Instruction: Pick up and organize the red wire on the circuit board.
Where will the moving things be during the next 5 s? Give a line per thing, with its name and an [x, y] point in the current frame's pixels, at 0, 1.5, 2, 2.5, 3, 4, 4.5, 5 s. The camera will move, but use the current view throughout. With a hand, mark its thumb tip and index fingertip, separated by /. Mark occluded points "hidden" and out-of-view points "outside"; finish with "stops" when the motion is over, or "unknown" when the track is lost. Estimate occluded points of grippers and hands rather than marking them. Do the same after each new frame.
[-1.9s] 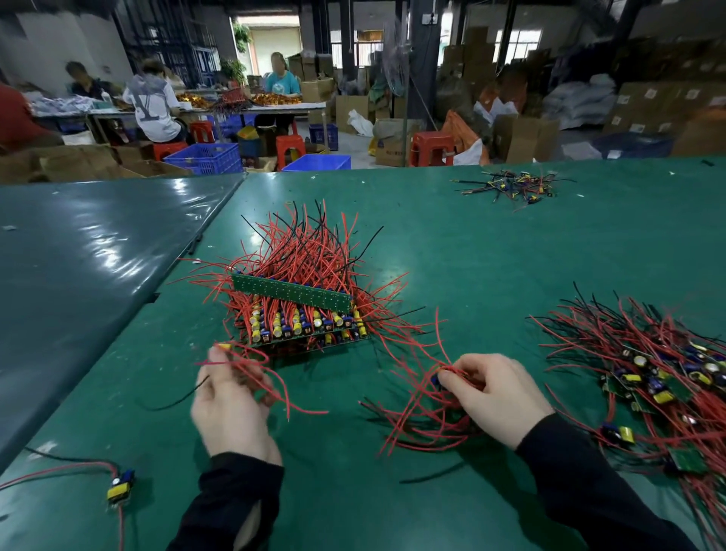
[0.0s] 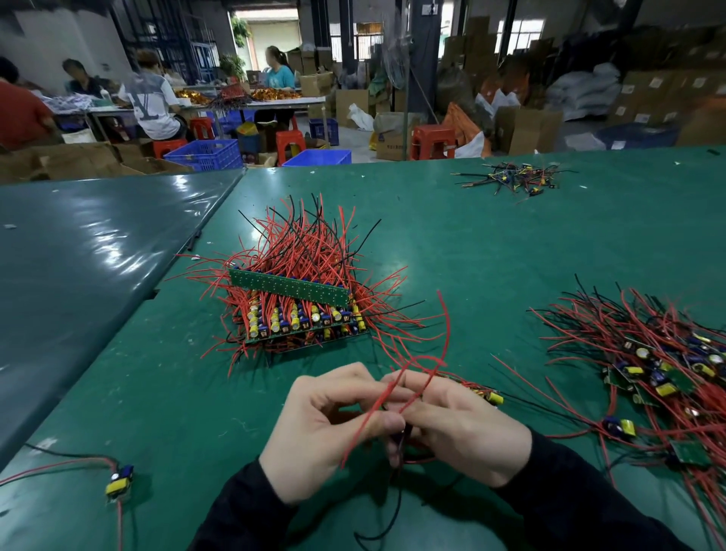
small driver board with red and black wires: [399, 429] [411, 423] [409, 413] [408, 422] [410, 455] [400, 445] [408, 439] [399, 444]
left hand: [410, 421]/[414, 394] [406, 427]/[400, 372] [383, 390]/[395, 363] [390, 394]/[389, 384] [387, 396]/[393, 390] [337, 351]/[370, 346] [350, 368]/[375, 354] [332, 353]/[351, 366]
right hand: [394, 426]/[379, 412] [397, 396]/[381, 430] [384, 390]/[384, 421] [383, 402]/[383, 427] [377, 407]/[377, 425] [366, 417]/[370, 438] [379, 411]/[378, 435] [367, 418]/[370, 443]

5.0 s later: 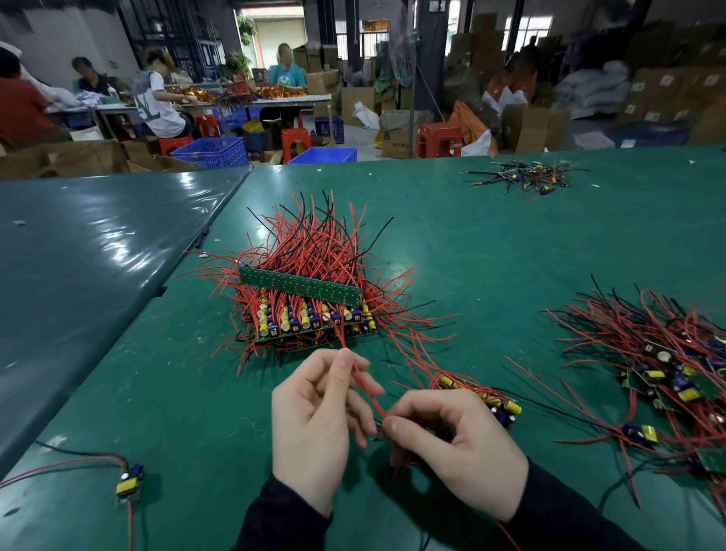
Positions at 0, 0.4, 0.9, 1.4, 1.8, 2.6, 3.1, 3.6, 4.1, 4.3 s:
small driver board with red and black wires: [415, 448] [412, 450] [420, 442] [416, 443] [421, 437] [427, 429] [419, 442] [427, 447] stops
left hand: [347, 354]/[365, 367] [365, 362]/[367, 356] [334, 356]/[357, 369] [330, 355]/[352, 362] [366, 376]/[380, 353] [387, 377]/[388, 404] [369, 369]/[384, 382] [350, 364]/[374, 355] [324, 344]/[355, 351] [316, 339]/[353, 344]
right hand: [382, 420]/[385, 446] [382, 423]/[387, 448] [382, 420]/[388, 447] [375, 430]/[380, 452] [389, 408]/[393, 433] [395, 414]/[404, 432] [384, 433]/[395, 448] stops

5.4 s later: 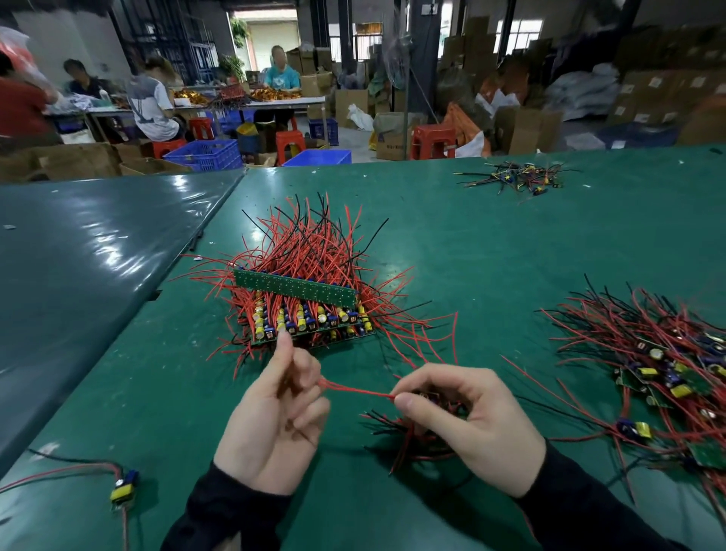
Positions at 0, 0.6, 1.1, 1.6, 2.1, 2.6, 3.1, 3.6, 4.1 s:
small driver board with red and black wires: [437, 403] [439, 403] [435, 417] [435, 413] [418, 429] [419, 408] [429, 388] [419, 385] [411, 402]
left hand: [291, 326]/[303, 366] [345, 361]/[351, 344] [337, 359]/[349, 351] [303, 338]/[340, 341] [311, 336]/[293, 381] [373, 378]/[394, 369] [431, 429]/[442, 432] [342, 356]/[359, 345] [402, 394]/[404, 375]
right hand: [397, 399]/[395, 408] [400, 391]/[400, 398] [394, 404]/[395, 411] [392, 403]/[394, 411] [381, 420]/[381, 426] [406, 385]/[411, 388] [426, 367]/[422, 358] [398, 416]/[404, 386] [388, 413]/[409, 399]

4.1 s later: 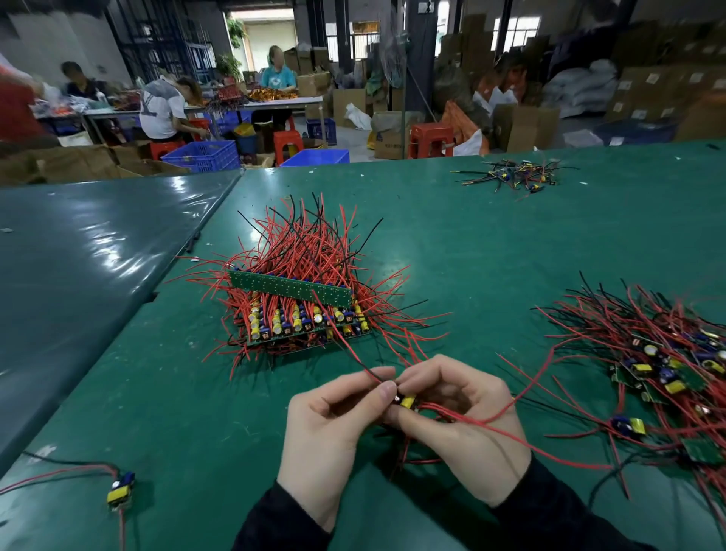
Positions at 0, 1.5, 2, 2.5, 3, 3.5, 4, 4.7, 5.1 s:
small driver board with red and black wires: [405, 401] [412, 439] [420, 452] [414, 465] [413, 476] [419, 475] [421, 480] [427, 469] [422, 465]
left hand: [396, 393]/[397, 374] [380, 395]/[393, 392] [388, 398]/[395, 389] [377, 390]/[378, 379] [363, 380]/[354, 386] [337, 365]/[332, 361] [331, 362]/[312, 376] [337, 352]/[327, 359] [323, 354]/[308, 371]
right hand: [382, 412]/[402, 398] [386, 402]/[384, 437] [383, 420]/[393, 457] [372, 435]/[387, 476] [370, 442]/[389, 484] [371, 450]/[399, 484] [370, 457]/[397, 490] [384, 447]/[409, 479] [369, 433]/[412, 474]

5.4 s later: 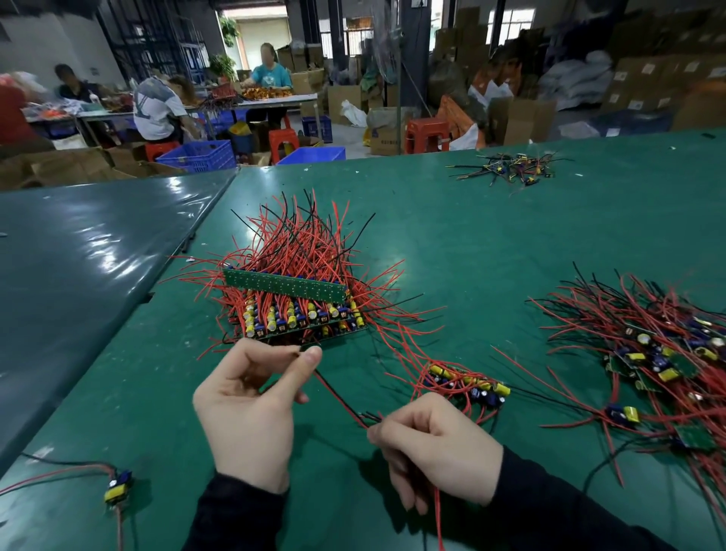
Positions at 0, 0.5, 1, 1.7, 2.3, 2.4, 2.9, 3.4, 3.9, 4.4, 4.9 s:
small driver board with red and black wires: [415, 459] [414, 435] [404, 445] [364, 418] [334, 432] [333, 432] [304, 423] [323, 462] [418, 425] [670, 327] hidden
left hand: [317, 350]/[297, 366] [374, 392]/[389, 376] [329, 360]/[342, 374] [262, 332]/[278, 333] [250, 336]/[259, 340] [249, 334]/[258, 341] [220, 333]/[230, 338] [259, 321]/[266, 320] [293, 340]/[305, 335] [326, 358]/[324, 353] [324, 360]/[325, 356]
right hand: [369, 434]/[406, 474] [374, 385]/[387, 433] [357, 421]/[369, 454] [357, 447]/[346, 396] [349, 472]/[356, 473] [346, 476]/[350, 476] [356, 517]/[334, 504] [384, 526]/[352, 488] [393, 444]/[393, 448] [647, 345]/[652, 312] [594, 323]/[572, 315]

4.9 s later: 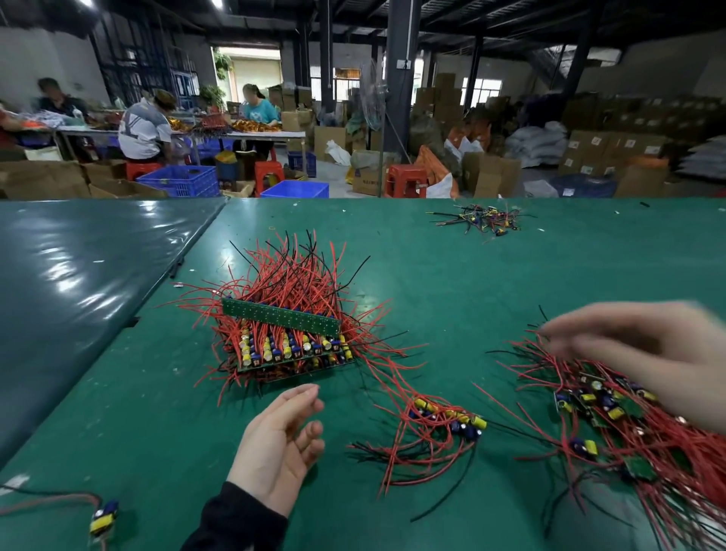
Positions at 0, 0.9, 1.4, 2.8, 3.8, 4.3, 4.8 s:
strip of driver boards with red wires: [449, 418] [400, 422] [401, 422] [422, 410] [446, 409] [458, 409] [458, 409]
small driver board with red and black wires: hidden [376, 419] [373, 414] [346, 416] [360, 403] [384, 423] [379, 439]
left hand: [320, 393]/[321, 389] [370, 428]/[376, 426] [366, 416]/[373, 417] [367, 393]/[370, 426] [375, 409]/[385, 393] [400, 438]/[401, 391] [375, 437]/[361, 430]
right hand: [554, 367]/[536, 360] [369, 447]/[379, 399] [370, 441]/[381, 411] [393, 418]/[404, 428] [392, 417]/[380, 412] [380, 422]/[385, 437] [381, 433]/[382, 444]

